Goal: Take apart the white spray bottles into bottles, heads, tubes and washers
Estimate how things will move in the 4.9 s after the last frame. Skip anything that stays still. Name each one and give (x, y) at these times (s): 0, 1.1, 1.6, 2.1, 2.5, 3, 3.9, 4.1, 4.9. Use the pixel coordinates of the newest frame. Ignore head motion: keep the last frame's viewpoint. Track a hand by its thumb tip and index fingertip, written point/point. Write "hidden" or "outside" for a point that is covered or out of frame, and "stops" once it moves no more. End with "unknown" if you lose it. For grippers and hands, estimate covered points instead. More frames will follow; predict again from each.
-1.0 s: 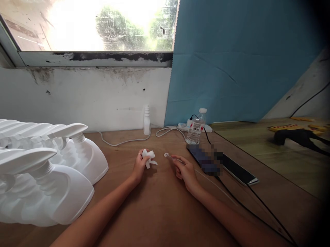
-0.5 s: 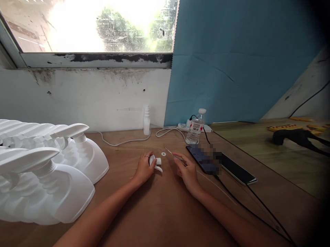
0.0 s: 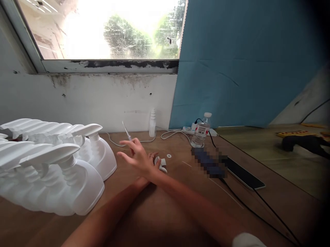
clear-handled screwdriver: (129, 138) hidden hidden (249, 79) hidden hidden hidden hidden hidden
white plastic bottle: (104, 159) (159, 141) (161, 145) (148, 138) (132, 133) (132, 128) (144, 125) (145, 125) (148, 124)
white trigger spray head: (89, 130) (184, 115) (184, 116) (279, 84) (191, 138) (179, 154) (177, 155) stops
thin translucent dip tube: hidden hidden hidden (195, 108) (205, 185) (204, 201) stops
right hand: (119, 154)/(119, 145) (173, 116)/(174, 120) (173, 128)/(174, 126) (255, 94)/(256, 86) (196, 139)/(189, 143) (182, 156)/(180, 160) (180, 156)/(178, 162) (181, 157)/(178, 161) (180, 158)/(179, 160)

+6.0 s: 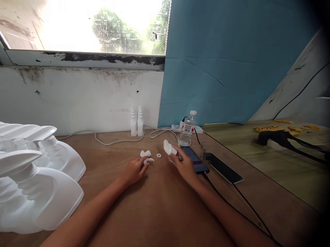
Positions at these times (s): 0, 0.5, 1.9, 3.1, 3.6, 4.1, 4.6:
clear-handled screwdriver: hidden (158, 163) (155, 180) (151, 181) (154, 183) stops
white trigger spray head: (169, 148) (145, 169) (138, 165) stops
left hand: (149, 164)/(151, 159) (144, 162)/(146, 161) (141, 158)/(137, 159) stops
right hand: (172, 154)/(170, 146) (153, 177)/(148, 166) (154, 181)/(145, 178) (154, 188)/(148, 188) (154, 185)/(147, 185) stops

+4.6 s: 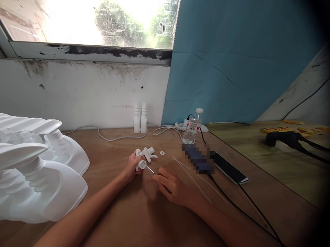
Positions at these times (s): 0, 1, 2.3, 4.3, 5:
clear-handled screwdriver: (159, 179) (162, 178) (168, 159) (173, 158) (181, 138)
white trigger spray head: (141, 162) (142, 163) (133, 153) (136, 155) (136, 155)
white plastic bottle: (72, 155) (72, 155) (72, 155) (88, 178) (163, 148)
white trigger spray head: (48, 127) (48, 127) (48, 127) (73, 146) (207, 102)
left hand: (147, 156)/(141, 156) (148, 159)/(143, 158) (139, 149)/(133, 150) (85, 158)/(92, 136) (165, 162)/(154, 134)
right hand: (160, 182)/(152, 182) (162, 181)/(155, 184) (171, 159)/(164, 160) (169, 152)/(163, 155) (190, 107)/(184, 114)

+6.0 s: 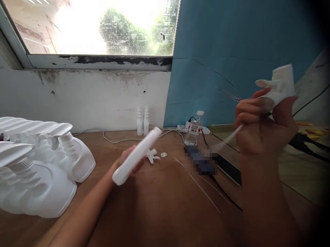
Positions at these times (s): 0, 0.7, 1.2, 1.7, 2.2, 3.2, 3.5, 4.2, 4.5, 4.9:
clear-handled screwdriver: (236, 99) hidden hidden hidden (161, 165) (165, 177) (163, 180) (167, 169) (167, 168) (168, 166)
white plastic bottle: (135, 158) (127, 125) (133, 122) stops
white trigger spray head: (278, 85) (193, 141) (187, 145) (171, 155) (149, 177) (146, 170) (147, 170) (148, 173) stops
thin translucent dip tube: (226, 141) (215, 188) (198, 185) (208, 201) (196, 185) (196, 185) (196, 185) hidden hidden hidden
left hand: (135, 145)/(143, 155) (128, 130)/(122, 127) (135, 128)/(129, 126) (129, 132)/(128, 132) (154, 187)/(154, 171) (148, 173)/(151, 166) (148, 173)/(152, 166) (150, 176)/(154, 169) stops
right hand: (276, 93)/(243, 92) (198, 142)/(204, 152) (185, 149)/(184, 146) (172, 158)/(172, 155) (153, 181)/(151, 172) (164, 177)/(160, 176) (161, 180)/(157, 179) (168, 165)/(164, 170) (169, 162)/(165, 168) (171, 159)/(168, 165)

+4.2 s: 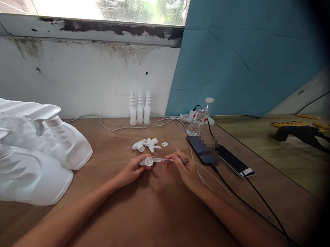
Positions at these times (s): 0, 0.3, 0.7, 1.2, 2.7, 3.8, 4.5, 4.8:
clear-handled screwdriver: (170, 160) (170, 158) (170, 157) (167, 155) (177, 149) (203, 84) (208, 88) (303, 54)
white trigger spray head: (148, 162) (149, 163) (149, 163) (147, 160) (139, 154) stops
small white washer: hidden hidden hidden (151, 158) (163, 142) stops
white plastic bottle: (74, 146) (74, 146) (74, 146) (74, 146) (74, 146) (165, 153) (158, 155) (152, 173)
white trigger spray head: (45, 113) (45, 113) (45, 113) (45, 113) hidden (179, 99) (257, 90) (229, 106)
left hand: (151, 166)/(155, 158) (151, 167)/(155, 160) (152, 168)/(155, 161) (151, 165)/(152, 159) (63, 99)/(49, 83) (166, 139)/(155, 112) (163, 148)/(175, 177) (144, 157)/(152, 168)
right hand: (171, 156)/(166, 161) (173, 152)/(168, 158) (174, 149)/(170, 155) (173, 148)/(169, 152) (180, 147)/(177, 148) (171, 111)/(175, 105) (235, 102)/(200, 95) (262, 94)/(231, 84)

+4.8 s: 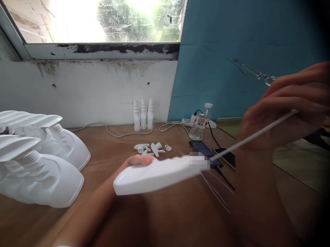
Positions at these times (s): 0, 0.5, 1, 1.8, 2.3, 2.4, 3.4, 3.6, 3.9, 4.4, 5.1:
clear-handled screwdriver: (264, 77) hidden hidden hidden (172, 160) (172, 161) (170, 177) (171, 172) (168, 180) (166, 167) (165, 166)
white plastic bottle: (157, 175) (115, 119) (129, 116) stops
white trigger spray head: (223, 111) (201, 125) (188, 139) (179, 147) (157, 170) (153, 170) (149, 168) (147, 169) (145, 169) (143, 169) (146, 170)
thin translucent dip tube: (253, 136) (213, 182) (210, 184) (211, 182) stops
left hand: (150, 160)/(158, 171) (118, 123)/(111, 121) (131, 122)/(124, 117) (128, 126)/(128, 124) (156, 171)/(158, 166) (152, 163)/(155, 166) (150, 159)/(147, 164) stops
right hand: (241, 105)/(219, 96) (209, 124)/(215, 137) (188, 142)/(187, 144) (181, 151)/(182, 146) (159, 178)/(160, 166) (164, 176)/(160, 166) (168, 176)/(164, 178) (169, 172)/(165, 175) (169, 181)/(162, 179) (171, 163)/(165, 167) (170, 158)/(165, 163)

